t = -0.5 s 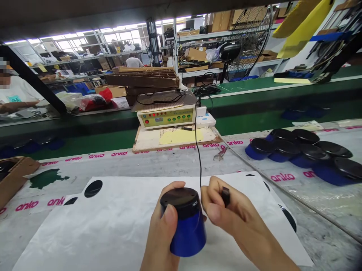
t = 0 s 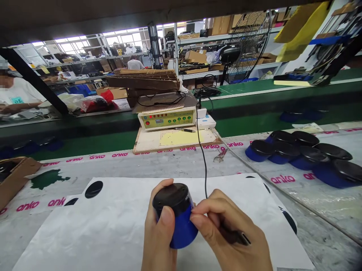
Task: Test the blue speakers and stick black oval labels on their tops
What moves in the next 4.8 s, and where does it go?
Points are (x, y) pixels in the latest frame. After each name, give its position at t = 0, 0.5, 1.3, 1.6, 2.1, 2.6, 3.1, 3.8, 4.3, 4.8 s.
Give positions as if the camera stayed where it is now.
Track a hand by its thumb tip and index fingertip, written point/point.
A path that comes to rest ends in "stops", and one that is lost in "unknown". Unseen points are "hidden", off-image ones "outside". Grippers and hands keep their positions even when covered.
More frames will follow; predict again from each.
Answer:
black charging cable: (205, 166) (201, 166) (201, 167) (201, 166) (218, 156) (231, 167) (263, 149) (229, 156) (220, 154) (215, 147)
blue speaker with black top: (176, 215) (178, 223) (170, 220) (169, 220) (156, 161) stops
blue speaker with black top: (259, 151) (259, 151) (259, 151) (259, 151) (259, 151) (259, 151) (218, 179) (200, 179) (185, 164) (206, 189)
left hand: (167, 199)/(169, 186) (167, 208)/(170, 187) (162, 212)/(160, 187) (162, 211)/(163, 186) (164, 168)/(153, 151) (265, 142)/(260, 134) (235, 169)/(236, 155) (217, 213)/(201, 156) (198, 182)/(183, 143) (215, 221)/(220, 172)
right hand: (193, 212)/(191, 213) (193, 213)/(196, 225) (204, 227)/(209, 243) (192, 220)/(195, 216) (230, 204)/(241, 216) (228, 218)/(241, 218) (280, 202)/(276, 198) (234, 199)/(221, 191) unknown

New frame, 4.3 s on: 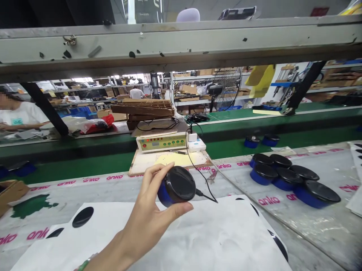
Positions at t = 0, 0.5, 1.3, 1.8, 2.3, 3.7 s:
black charging cable: (203, 177) (199, 171) (213, 180) (220, 185) hidden (207, 181)
blue speaker with black top: (177, 187) (194, 209) (206, 231) (178, 183) (170, 178) (170, 178)
blue speaker with black top: (263, 174) (263, 174) (263, 174) (263, 174) hidden (186, 212)
left hand: (186, 202)/(174, 167) (198, 236)/(196, 189) (214, 264)/(227, 225) (176, 187)/(178, 173) unknown

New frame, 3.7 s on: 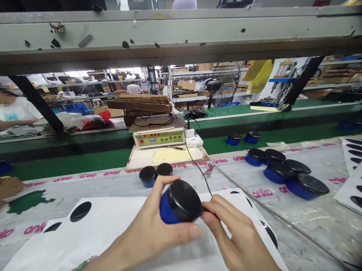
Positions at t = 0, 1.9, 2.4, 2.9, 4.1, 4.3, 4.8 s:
black charging cable: (201, 172) hidden hidden (222, 155) (217, 162) (194, 160) (199, 161)
blue speaker with black top: (181, 202) (181, 169) (178, 170) stops
blue speaker with black top: (234, 139) (234, 139) (249, 133) (230, 176) (197, 182) (206, 184) (206, 193)
left hand: (198, 229)/(181, 182) (193, 172)/(193, 154) (255, 139)/(247, 134) (207, 159)/(240, 178) (213, 205)/(199, 165) (209, 208)/(225, 183) (208, 212)/(231, 219)

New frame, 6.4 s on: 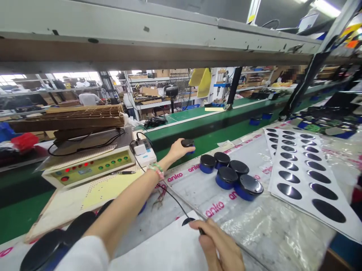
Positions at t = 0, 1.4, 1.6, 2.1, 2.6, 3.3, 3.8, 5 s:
black charging cable: hidden (40, 253) (44, 261) (57, 230) (46, 241) outside (68, 270) hidden
blue speaker with black top: (188, 146) hidden hidden hidden hidden outside hidden hidden

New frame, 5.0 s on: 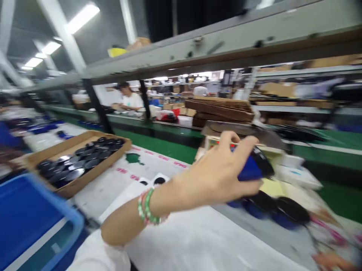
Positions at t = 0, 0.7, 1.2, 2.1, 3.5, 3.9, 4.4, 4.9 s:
blue speaker with black top: (235, 202) (235, 202) (235, 202) (235, 201) (189, 176) stops
blue speaker with black top: (259, 205) (259, 205) (259, 205) (259, 205) (240, 195) (273, 220) (210, 185) (214, 185)
blue speaker with black top: (290, 212) (290, 212) (290, 212) (290, 212) (265, 214) (267, 212) (271, 211) (271, 211)

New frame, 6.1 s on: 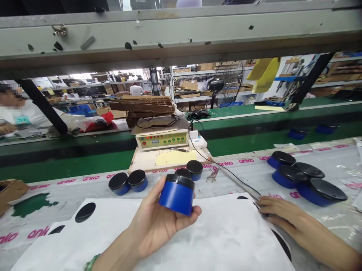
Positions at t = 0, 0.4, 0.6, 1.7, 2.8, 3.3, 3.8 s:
black charging cable: (226, 171) (214, 175) (212, 172) (210, 175) (208, 162) (225, 171) (220, 178)
blue speaker with black top: (177, 194) (192, 203) (189, 205) hidden (230, 198) (196, 161) (211, 185)
left hand: (168, 178)/(191, 187) (177, 177)/(196, 184) (174, 180)/(193, 183) unknown
right hand: (269, 214)/(259, 211) (236, 214)/(225, 205) (218, 210)/(209, 204) (223, 225)/(213, 226) (250, 215)/(245, 227) (267, 203)/(260, 210) (251, 195)/(261, 210)

